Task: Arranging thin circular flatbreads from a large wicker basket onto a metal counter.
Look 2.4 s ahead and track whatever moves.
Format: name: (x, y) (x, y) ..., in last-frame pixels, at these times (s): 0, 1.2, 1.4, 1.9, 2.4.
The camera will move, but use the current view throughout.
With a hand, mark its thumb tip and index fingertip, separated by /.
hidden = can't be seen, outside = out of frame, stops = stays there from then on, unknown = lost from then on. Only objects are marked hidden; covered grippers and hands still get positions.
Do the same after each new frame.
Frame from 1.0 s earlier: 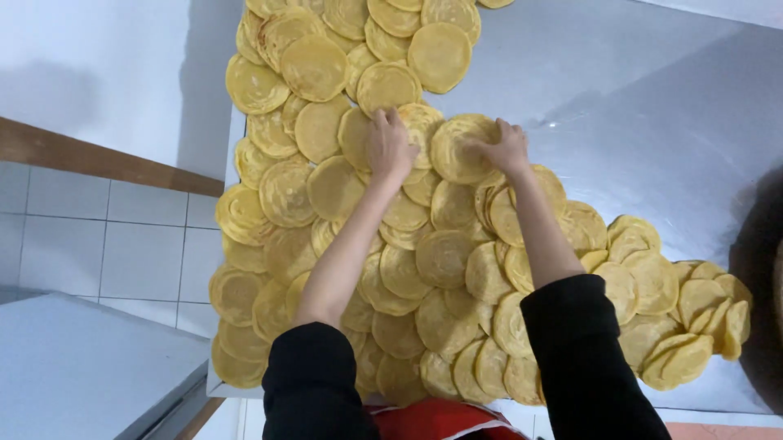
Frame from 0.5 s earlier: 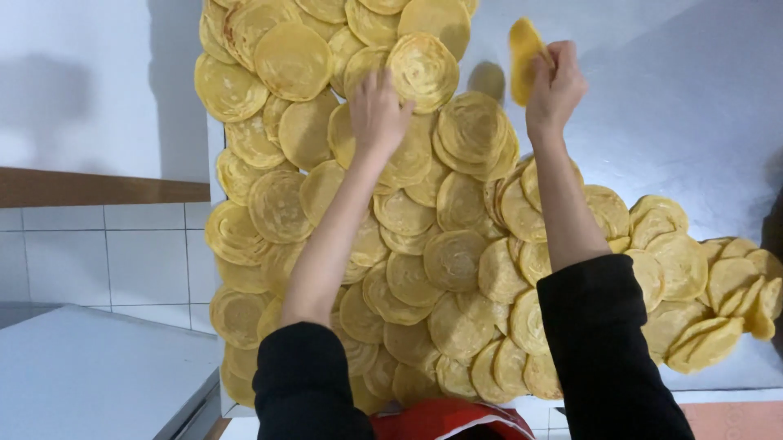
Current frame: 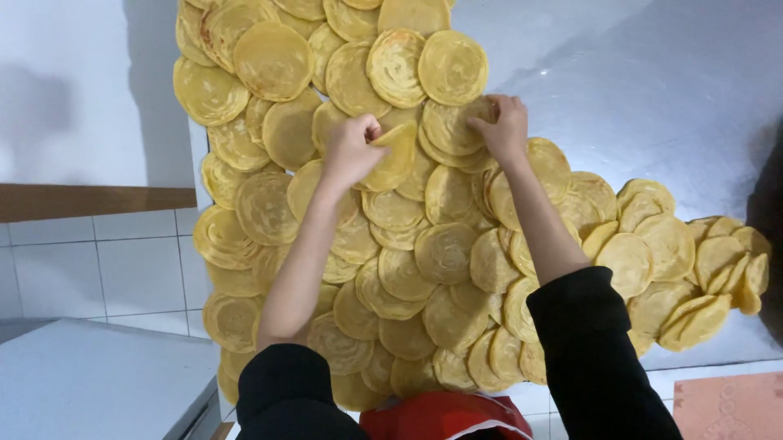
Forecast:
round yellow flatbread: (389, 156) (411, 163) stops
round yellow flatbread: (459, 123) (442, 84) stops
round yellow flatbread: (540, 170) (534, 167) (545, 127) (512, 85) (512, 85)
left hand: (389, 146)/(375, 140) (380, 285)/(369, 266) (367, 311)/(356, 295) (396, 350)/(381, 336) (391, 368)/(363, 351)
right hand: (473, 118)/(494, 97) (552, 156)/(561, 147) (566, 109)/(579, 100) (510, 188)/(528, 171) (519, 183)/(530, 168)

